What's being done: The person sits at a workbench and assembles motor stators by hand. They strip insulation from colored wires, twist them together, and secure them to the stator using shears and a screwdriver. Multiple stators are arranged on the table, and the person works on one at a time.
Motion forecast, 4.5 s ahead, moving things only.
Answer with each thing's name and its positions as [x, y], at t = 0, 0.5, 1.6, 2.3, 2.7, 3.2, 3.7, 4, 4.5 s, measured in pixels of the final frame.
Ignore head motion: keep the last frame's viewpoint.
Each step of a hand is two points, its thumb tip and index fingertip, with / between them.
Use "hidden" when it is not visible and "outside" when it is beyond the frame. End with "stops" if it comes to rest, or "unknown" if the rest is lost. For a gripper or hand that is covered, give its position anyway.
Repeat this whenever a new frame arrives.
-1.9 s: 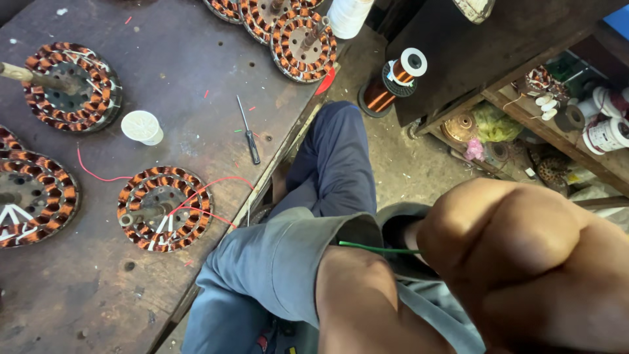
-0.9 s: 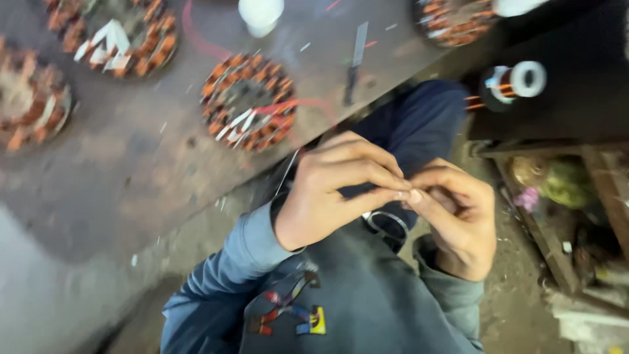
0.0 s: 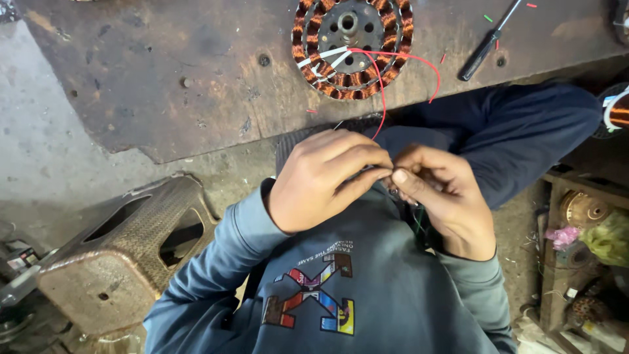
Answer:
green wire with white sleeve: [418, 218] [397, 157] [392, 143] [359, 108] [359, 106] [344, 106] [326, 100] hidden hidden
left hand: [381, 176]/[382, 161] [386, 154]/[379, 141] [287, 101]/[271, 83] [311, 108]/[304, 96] [316, 119]/[308, 107] [320, 115]/[312, 102] [314, 100]/[300, 94] [325, 95]/[313, 88] [339, 91]/[329, 78]
right hand: [395, 177]/[394, 178] [399, 160]/[399, 165] [397, 151]/[398, 149] [337, 95]/[342, 89] [341, 101]/[342, 94] [336, 107]/[334, 99] [335, 108]/[329, 94] [334, 105]/[337, 91] [345, 100]/[350, 85]

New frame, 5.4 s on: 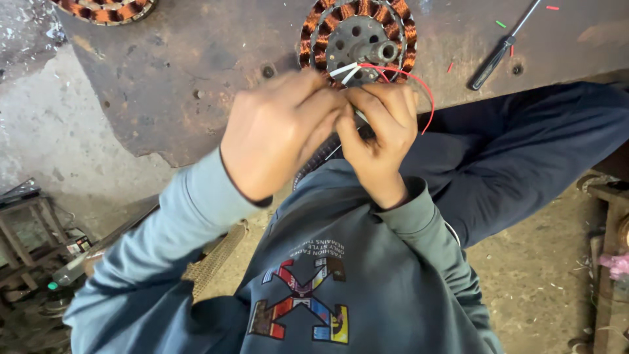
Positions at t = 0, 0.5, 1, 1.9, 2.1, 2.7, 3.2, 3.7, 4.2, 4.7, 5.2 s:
left hand: [334, 117]/[332, 102] [332, 122]/[332, 106] [331, 119]/[332, 101] [341, 87]/[334, 74] [327, 101]/[324, 87] [333, 116]/[328, 102] [328, 118]/[329, 103] [333, 110]/[328, 98] [331, 104]/[328, 92] stops

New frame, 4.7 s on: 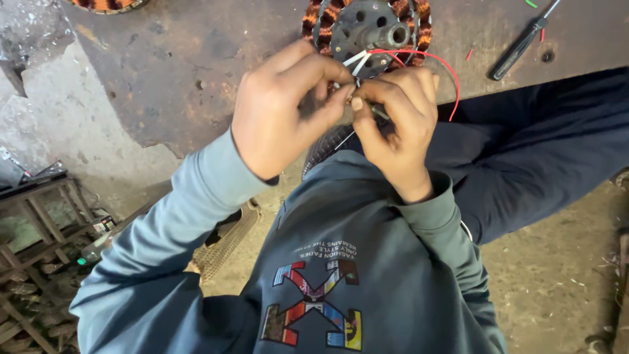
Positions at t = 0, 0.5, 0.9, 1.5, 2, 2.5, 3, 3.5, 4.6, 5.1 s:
green wire with white sleeve: [379, 112] [380, 112] [378, 107] [373, 113] [395, 103] stops
large metal shears: hidden hidden hidden hidden [408, 198] [403, 199] [420, 201] [438, 236] [433, 191] [427, 190]
left hand: [342, 101]/[338, 88] [344, 100]/[340, 85] [341, 107]/[341, 85] [341, 99]/[334, 98] [329, 102]/[321, 80] [321, 101]/[314, 89] [318, 104]/[311, 91] [321, 112]/[317, 98] [327, 117]/[324, 105] [326, 120]/[323, 107]
right hand: [356, 100]/[365, 93] [356, 101]/[363, 93] [354, 96]/[363, 91] [350, 101]/[355, 89] [420, 238]/[429, 212] [424, 249]/[429, 221] [444, 246]/[451, 226] [461, 284]/[455, 258] [432, 235]/[453, 213] [426, 231]/[449, 217]

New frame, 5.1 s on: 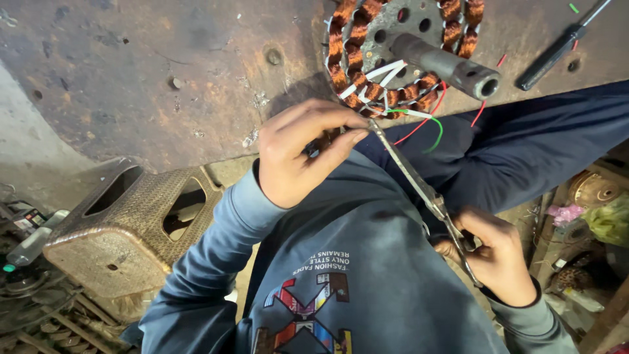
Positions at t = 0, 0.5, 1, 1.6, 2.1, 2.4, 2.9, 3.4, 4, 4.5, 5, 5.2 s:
green wire with white sleeve: [430, 117] [430, 117] [415, 138] [402, 123] [409, 131] [446, 129] [449, 118] [437, 125] [437, 126] [438, 121] [445, 122] [427, 116]
large metal shears: [437, 205] [433, 214] [400, 238] stops
left hand: [356, 136]/[356, 122] [355, 125]/[354, 101] [369, 140]/[370, 122] [365, 101]/[347, 92] [382, 118]/[367, 101] [375, 127]/[385, 111] [365, 118]/[383, 112] [376, 124]/[367, 101] [365, 137]/[372, 117] [372, 127]/[371, 114] stops
right hand: [434, 246]/[457, 232] [462, 255]/[461, 230] [415, 167]/[434, 146] [402, 148]/[415, 139] [403, 153]/[411, 133] [416, 144]/[422, 124] [413, 147]/[419, 131] [405, 139]/[415, 123] [410, 133]/[422, 124] [418, 123]/[427, 118] [419, 123]/[426, 118] [414, 117]/[422, 114]

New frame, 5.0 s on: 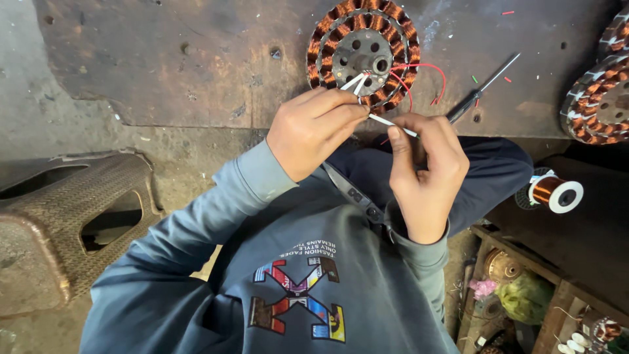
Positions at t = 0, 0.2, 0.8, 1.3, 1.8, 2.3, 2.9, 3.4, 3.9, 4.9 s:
green wire with white sleeve: [411, 134] [398, 127] [406, 136] [390, 140] [390, 142] [388, 142] [352, 170] [356, 160] [357, 156] [363, 147]
left hand: [358, 124]/[361, 110] [359, 124]/[362, 109] [351, 121]/[361, 102] [354, 119]/[361, 102] [349, 120]/[359, 103] [349, 117]/[355, 100] [351, 120]/[366, 91] [350, 120]/[367, 89] [362, 110]/[370, 92] [374, 107]/[385, 87]
right hand: [394, 128]/[401, 124] [391, 122]/[398, 121] [393, 135]/[404, 132] [388, 143]/[401, 137] [382, 141]/[389, 137] [382, 145]/[392, 143] [375, 182]/[377, 168] [379, 166]/[380, 154] [379, 170]/[378, 149] [387, 174]/[382, 149]

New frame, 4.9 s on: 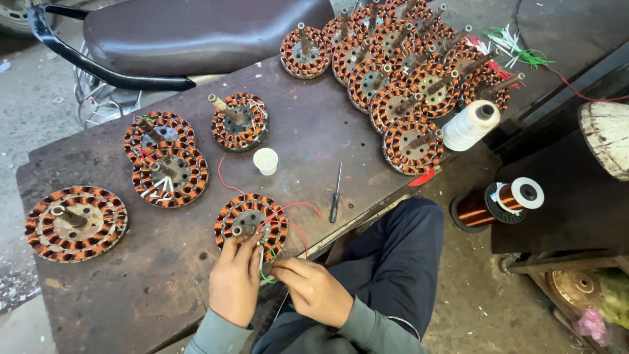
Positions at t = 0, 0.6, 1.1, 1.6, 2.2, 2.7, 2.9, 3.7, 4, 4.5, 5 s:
green wire with white sleeve: [264, 277] [268, 278] [278, 264] [269, 266] [259, 285] [258, 283] [258, 283] [268, 247] [270, 242] stops
copper-wound stator with red leads: [251, 226] [251, 226] [251, 226] [251, 226] [264, 226] [266, 225] [267, 225] [264, 222] [259, 223] stops
left hand: [258, 251]/[257, 236] [258, 247]/[253, 242] [243, 251]/[247, 241] [257, 259]/[254, 247] [254, 282]/[260, 266] [256, 283]/[258, 269] [255, 283]/[256, 270] [251, 277]/[241, 268] [253, 280]/[243, 267] [249, 275]/[241, 265] [250, 274]/[242, 263]
right hand: [291, 284]/[273, 271] [286, 283]/[271, 272] [267, 244]/[262, 231] [268, 239]/[263, 230] [266, 246]/[267, 239] [268, 247]/[272, 241] [269, 245]/[274, 241] [281, 224]/[287, 223] [281, 222]/[288, 222] [287, 216]/[293, 220] [288, 214]/[293, 219]

